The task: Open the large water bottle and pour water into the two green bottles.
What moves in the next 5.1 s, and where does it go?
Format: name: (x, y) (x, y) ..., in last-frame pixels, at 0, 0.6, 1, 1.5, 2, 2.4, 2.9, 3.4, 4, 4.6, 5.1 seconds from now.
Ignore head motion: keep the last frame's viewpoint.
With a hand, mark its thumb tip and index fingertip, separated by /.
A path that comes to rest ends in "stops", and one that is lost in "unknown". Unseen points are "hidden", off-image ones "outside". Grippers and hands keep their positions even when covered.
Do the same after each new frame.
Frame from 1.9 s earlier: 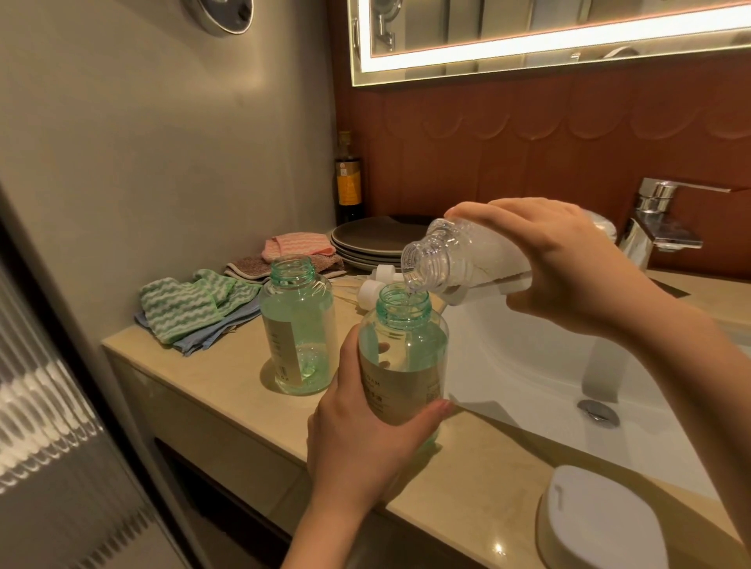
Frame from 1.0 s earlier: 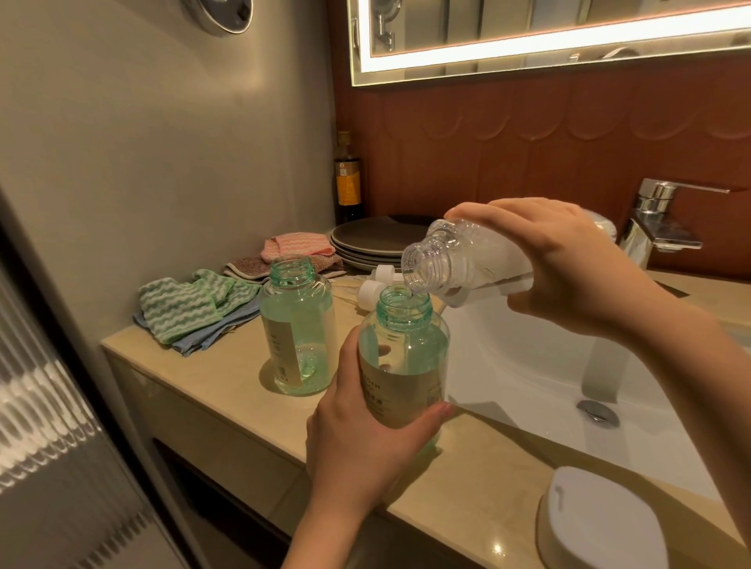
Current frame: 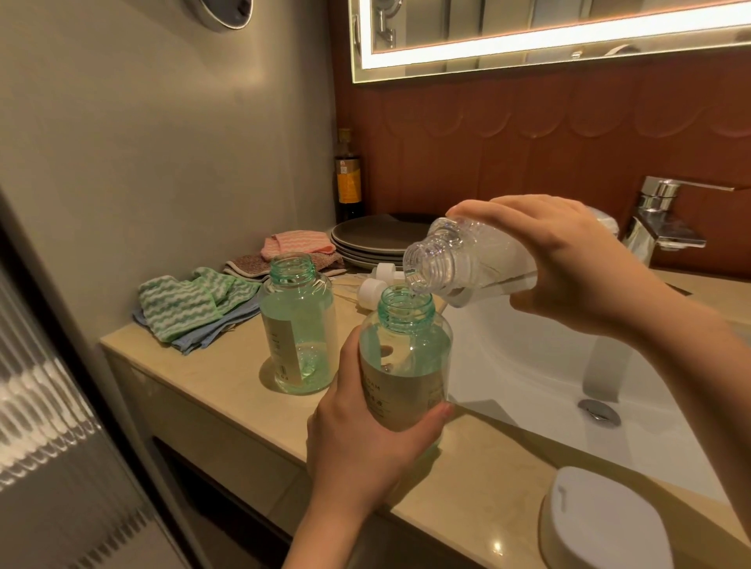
large clear water bottle: (506, 250) (506, 249) (506, 249) (507, 250) (507, 248) (507, 249) (508, 249) (506, 258) (503, 266) (507, 258) (498, 265)
green plastic bottle: (405, 368) (406, 369) (405, 368) (405, 368) (405, 368) (405, 368) (405, 367) (405, 369) (409, 375) (418, 384) (411, 380)
left hand: (461, 419)/(379, 318) (462, 419)/(380, 319) (461, 420)/(378, 319) (461, 420)/(379, 317) (463, 421)/(378, 318) (462, 419)/(379, 318) (462, 420)/(378, 315) (461, 422)/(381, 315) (457, 386)/(353, 291) (488, 364)/(381, 231) (485, 358)/(380, 249)
right hand: (505, 299)/(450, 207) (505, 299)/(449, 208) (506, 299)/(451, 208) (504, 298)/(451, 208) (503, 297)/(450, 206) (504, 295)/(451, 207) (503, 296)/(450, 207) (499, 298)/(447, 200) (494, 321)/(462, 196) (499, 319)/(468, 184) (496, 328)/(458, 194)

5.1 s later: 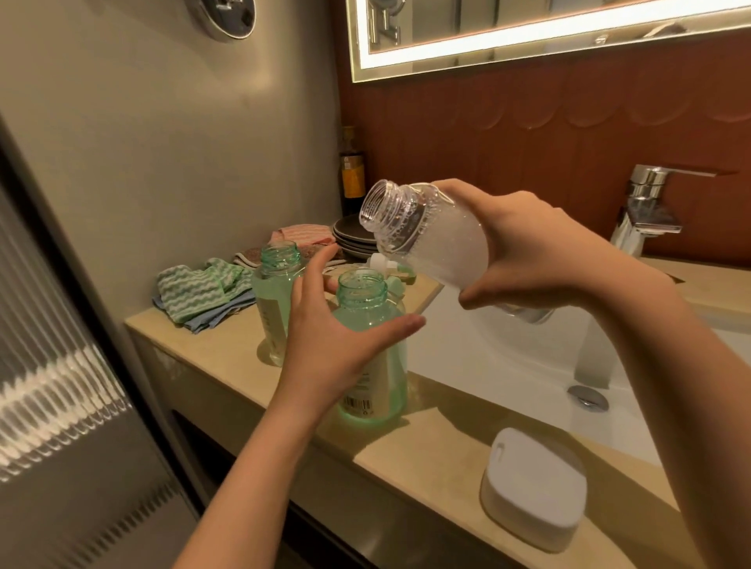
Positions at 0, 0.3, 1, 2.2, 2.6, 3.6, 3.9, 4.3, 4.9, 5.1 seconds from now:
large clear water bottle: (452, 248) (448, 250) (465, 250) (471, 243) (473, 240) stops
left hand: (429, 327)/(349, 234) (383, 332)/(349, 243) (421, 400)/(377, 331) (420, 424)/(369, 323) (420, 422)/(372, 327) (424, 421)/(368, 321) (424, 427)/(373, 323) (422, 428)/(374, 320) (421, 426)/(376, 326) (422, 427)/(376, 326)
right hand: (450, 304)/(416, 184) (449, 306)/(412, 188) (473, 299)/(420, 198) (477, 275)/(411, 193) (477, 274)/(409, 195) (479, 272)/(410, 192) stops

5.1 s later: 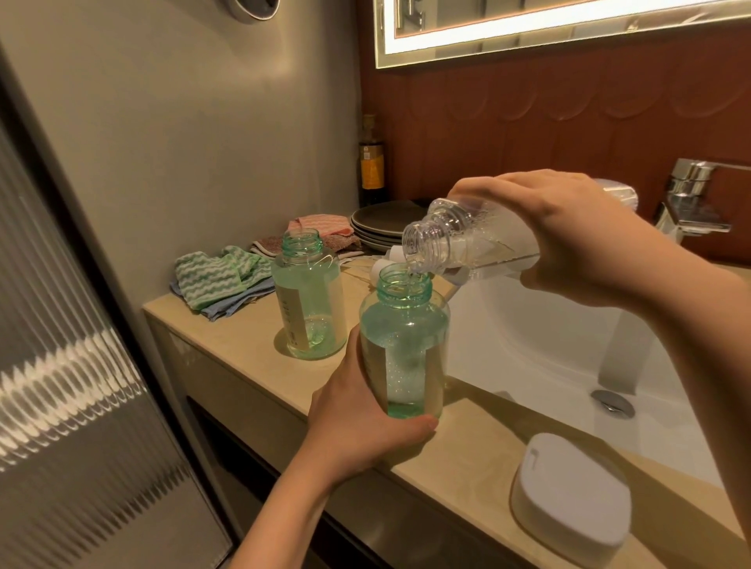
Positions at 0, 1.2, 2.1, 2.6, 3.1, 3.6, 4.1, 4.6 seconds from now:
large clear water bottle: (510, 229) (505, 260) (517, 246) (511, 253) (502, 254) (475, 247) (473, 239) (479, 242)
green plastic bottle: (405, 351) (404, 349) (395, 344) (340, 317) (340, 291) stops
green plastic bottle: (309, 297) (309, 297) (309, 297) (309, 297) (309, 297) (284, 270) (268, 270) (301, 338)
left hand: (449, 428)/(403, 320) (447, 426)/(400, 319) (450, 396)/(382, 321) (388, 337)/(301, 306) (389, 312)/(303, 286) (307, 236)/(248, 220) (291, 230)/(239, 234) (330, 281)/(283, 257)
right hand: (517, 266)/(443, 180) (514, 315)/(453, 214) (503, 293)/(479, 175) (499, 301)/(474, 188) (489, 300)/(469, 188) (442, 287)/(459, 181) (429, 275)/(460, 172) (441, 281)/(460, 180)

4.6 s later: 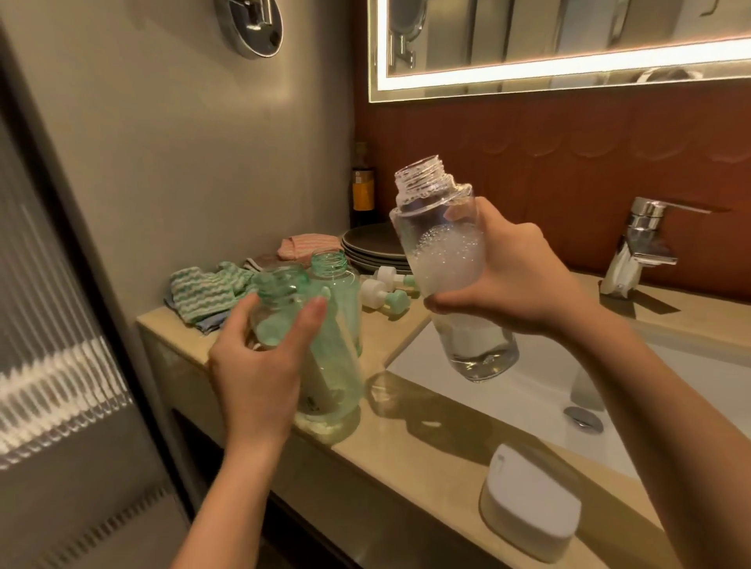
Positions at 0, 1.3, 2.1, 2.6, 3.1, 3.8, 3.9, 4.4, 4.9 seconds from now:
large clear water bottle: (454, 270) (461, 278) (469, 263) (472, 259) stops
green plastic bottle: (306, 350) (363, 362) stops
left hand: (323, 301)/(281, 278) (418, 383)/(373, 328) (428, 394)/(376, 327) (414, 393)/(373, 325) (392, 384)/(373, 331) stops
right hand: (420, 304)/(440, 215) (464, 325)/(424, 238) (471, 301)/(431, 231) (475, 294)/(431, 224) (473, 293)/(430, 221) (476, 289)/(431, 219) stops

